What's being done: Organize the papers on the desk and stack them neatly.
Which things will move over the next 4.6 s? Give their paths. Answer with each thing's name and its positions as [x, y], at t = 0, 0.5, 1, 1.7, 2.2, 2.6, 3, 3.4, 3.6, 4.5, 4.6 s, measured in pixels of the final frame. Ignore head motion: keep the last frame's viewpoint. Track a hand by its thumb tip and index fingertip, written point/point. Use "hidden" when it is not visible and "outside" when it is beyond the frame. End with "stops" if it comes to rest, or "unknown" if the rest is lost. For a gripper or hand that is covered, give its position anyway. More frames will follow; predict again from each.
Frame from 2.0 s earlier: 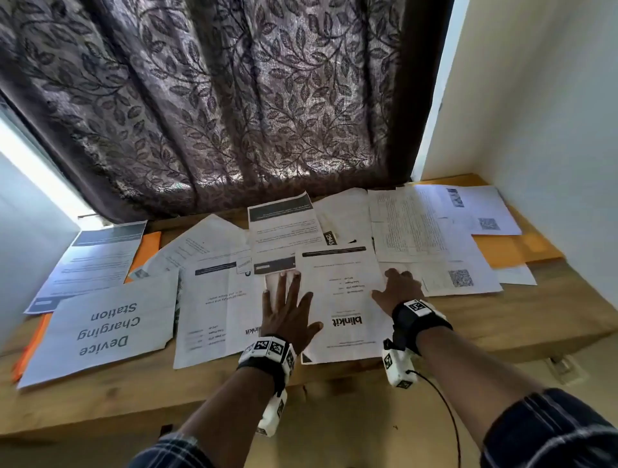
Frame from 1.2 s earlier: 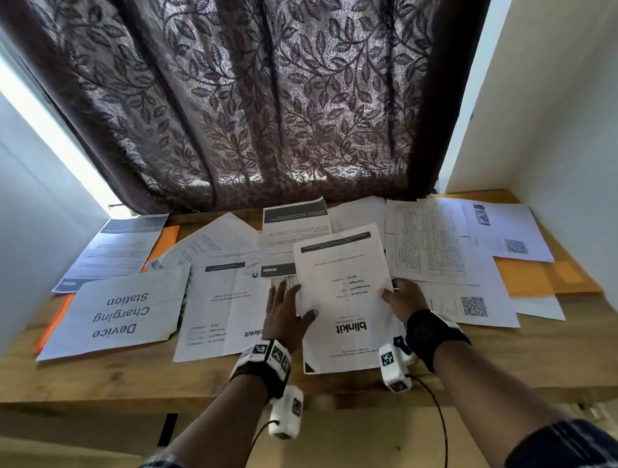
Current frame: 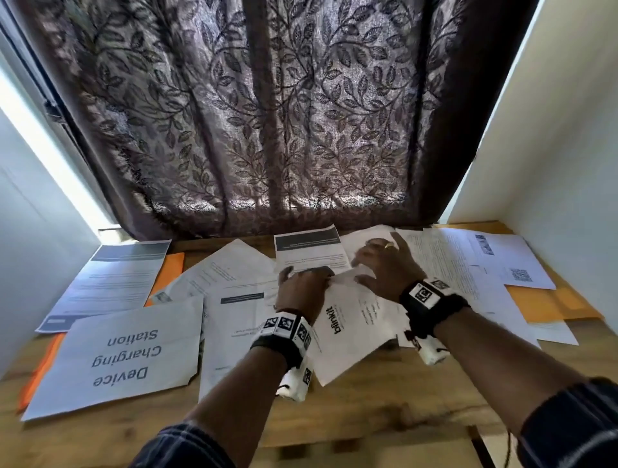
sheet with large centered blinkit logo: [350, 321] [342, 267] [333, 293] [371, 310] [377, 287] [345, 285] [336, 299] [346, 284] [349, 287] [314, 296] [313, 297]
text sheet with dark bands at both ends: [311, 254] [311, 254] [311, 254] [311, 254] [306, 270] [284, 302] [278, 309] [277, 309] [271, 309] stops
left hand: [324, 278]/[330, 274] [302, 271]/[284, 265] [299, 296]/[297, 287] [291, 297]/[276, 307] [284, 297]/[277, 304] [255, 309]/[257, 305] [273, 321]/[274, 313] [245, 296]/[243, 299] [233, 291]/[231, 289] [266, 259]/[272, 258] [267, 258]/[271, 257]
right hand: [357, 275]/[355, 265] [385, 253]/[387, 259] [369, 286]/[368, 284] [404, 314]/[408, 314] [407, 289]/[408, 289] [371, 279]/[371, 280] [362, 291]/[363, 292] [373, 277]/[373, 275] [377, 280]/[377, 278] [332, 268]/[333, 264] [330, 269]/[334, 263]

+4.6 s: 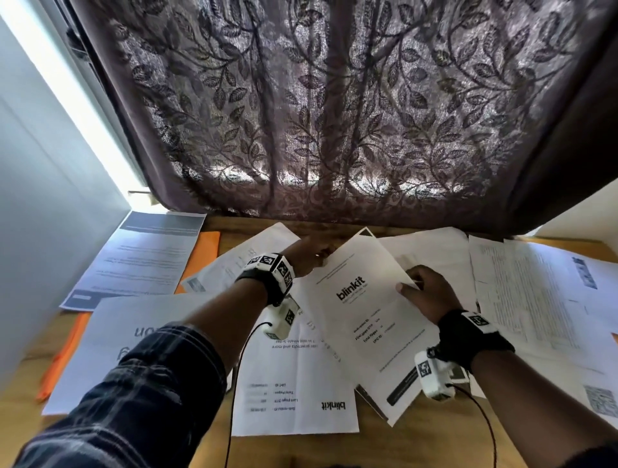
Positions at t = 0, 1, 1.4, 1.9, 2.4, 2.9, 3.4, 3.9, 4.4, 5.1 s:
sheet with large centered blinkit logo: [372, 319] [353, 253] [344, 266] [374, 304] [395, 340] [428, 330] [449, 341] [457, 341] [447, 321] hidden
blinkit sheet with shopping bag picture: [294, 370] [294, 370] [294, 370] [294, 370] [294, 370] [303, 364] [308, 367] [363, 329] [372, 313] [375, 261]
left hand: [319, 260]/[324, 259] [309, 262]/[300, 246] [305, 289]/[295, 275] [265, 336]/[243, 327] [280, 350]/[244, 329] [323, 364]/[337, 313] [326, 361]/[352, 335] [356, 281]/[363, 266] [336, 283]/[334, 271] [322, 259]/[322, 253]
right hand: [396, 287]/[400, 279] [392, 251]/[392, 241] [375, 275]/[373, 260] [401, 312]/[404, 302] [427, 357]/[430, 348] [461, 345]/[464, 334] [488, 357]/[488, 348] [483, 355]/[484, 345] [455, 327]/[456, 315] [404, 280]/[404, 264]

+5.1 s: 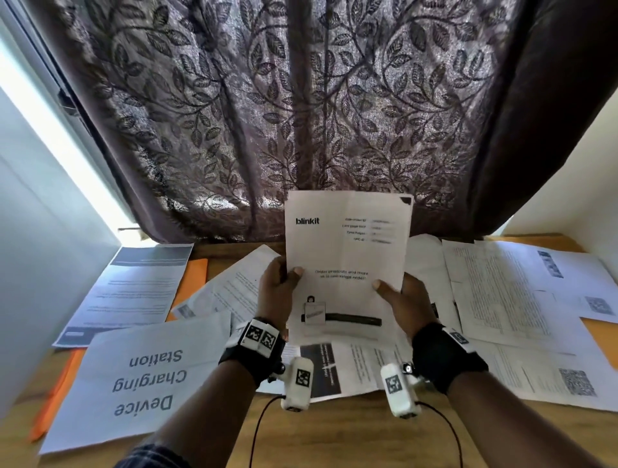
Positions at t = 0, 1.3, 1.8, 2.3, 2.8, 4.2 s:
blinkit sheet with shopping bag picture: [346, 267] [316, 332] [319, 340] [310, 325] [272, 314] hidden
Device Charging Station sign: [148, 379] [161, 377] [159, 376] [168, 352] [192, 359] [229, 300]
left hand: [299, 271]/[299, 266] [186, 359]/[191, 305] [185, 336]/[187, 311] [151, 306]/[149, 298] [174, 320]/[169, 313] [198, 307]/[202, 291]
right hand: [375, 283]/[374, 268] [332, 342]/[335, 338] [333, 351]/[335, 346] [324, 340]/[325, 332] [245, 336]/[247, 337] [272, 306]/[269, 301]

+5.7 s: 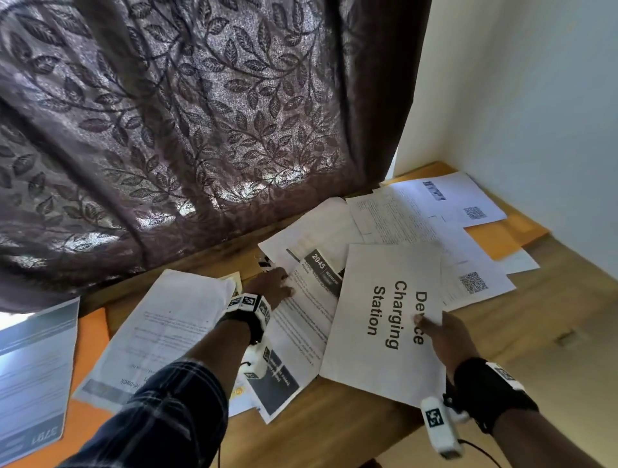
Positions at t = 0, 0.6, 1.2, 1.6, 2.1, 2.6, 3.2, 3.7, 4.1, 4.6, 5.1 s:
Device Charging Station sign: [388, 317] [379, 288] hidden hidden hidden hidden hidden hidden hidden hidden hidden
2945 Bedroom sheet: [297, 331] [266, 301] [295, 304] [278, 271] [271, 264] [255, 273] [128, 357] [132, 370] [126, 377] [116, 372] [166, 306]
3791 Kitchen sheet: [29, 378] [29, 378] [29, 378] [29, 378] [29, 378] [29, 378] [29, 378] [29, 378] [11, 383] [56, 381] [86, 396]
left hand: [295, 289]/[285, 279] [234, 272]/[228, 276] [251, 284]/[246, 289] [240, 270]/[237, 265] [231, 282]/[228, 269] [227, 294]/[226, 284] [112, 358]/[117, 361] [59, 431]/[35, 426] [22, 427]/[32, 423] [47, 457]/[43, 461] outside
right hand: [418, 319]/[411, 315] [401, 290]/[396, 284] [327, 281]/[323, 275] [314, 262]/[306, 258] [300, 264]/[294, 252] [294, 267]/[288, 263] [210, 315]/[202, 305] [202, 341]/[201, 339] [195, 347]/[199, 340] [187, 337]/[192, 330] [217, 290]/[229, 282]

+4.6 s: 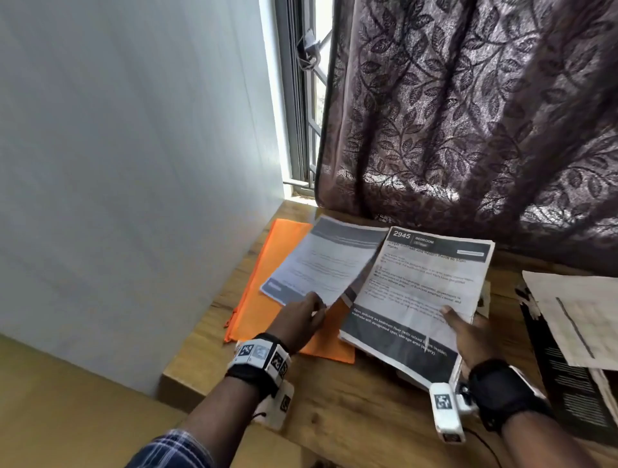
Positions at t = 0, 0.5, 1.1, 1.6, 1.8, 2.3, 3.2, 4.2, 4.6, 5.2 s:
2945 Bedroom sheet: [420, 299] [493, 279] [427, 300] [415, 316] [415, 317] [413, 319] [423, 322] hidden hidden hidden
3791 Kitchen sheet: [323, 262] [332, 286] [331, 290] [329, 289] [330, 288] [315, 266] [341, 273] [422, 276] [436, 286] [451, 290]
left hand: [323, 310]/[317, 310] [283, 332]/[293, 319] [275, 307]/[288, 280] [305, 309]/[291, 293] [322, 323]/[318, 306] [285, 277]/[288, 281] [304, 250]/[305, 259] [370, 251]/[372, 256] [390, 277]/[391, 260] [412, 286]/[416, 279]
right hand: [441, 308]/[442, 304] [509, 294]/[513, 293] [447, 303]/[449, 309] [438, 323]/[445, 319] [439, 322]/[443, 320] [439, 323]/[444, 317] [439, 325]/[437, 322] [460, 279]/[462, 270] [467, 294]/[470, 282] [472, 316]/[475, 306]

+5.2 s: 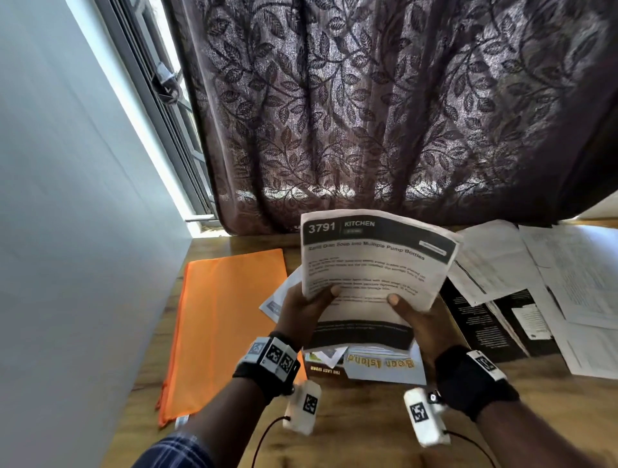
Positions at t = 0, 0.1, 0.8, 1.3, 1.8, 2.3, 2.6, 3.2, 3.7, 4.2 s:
3791 Kitchen sheet: [370, 280] [374, 291] [435, 322] [437, 324] [435, 316] [428, 325] [427, 324] [406, 337] [406, 333] [421, 295]
Curtain Tie-back Organization sheet: [285, 297] [285, 297] [285, 297] [344, 296] [368, 346] [366, 341] [367, 347] [357, 352] [360, 345] [334, 302]
left hand: [335, 290]/[336, 282] [343, 301]/[342, 294] [317, 312]/[287, 289] [293, 309]/[278, 274] [310, 322]/[312, 284] [312, 310]/[306, 304] [311, 355]/[304, 337] [307, 292]/[301, 286] [330, 345]/[326, 324] [276, 294]/[279, 284]
right hand: [391, 299]/[390, 288] [395, 308]/[394, 300] [456, 337]/[456, 342] [461, 340]/[460, 338] [464, 328]/[460, 326] [457, 335]/[456, 338] [456, 333]/[457, 337] [434, 338]/[430, 333] [436, 336]/[431, 331] [449, 297]/[443, 292]

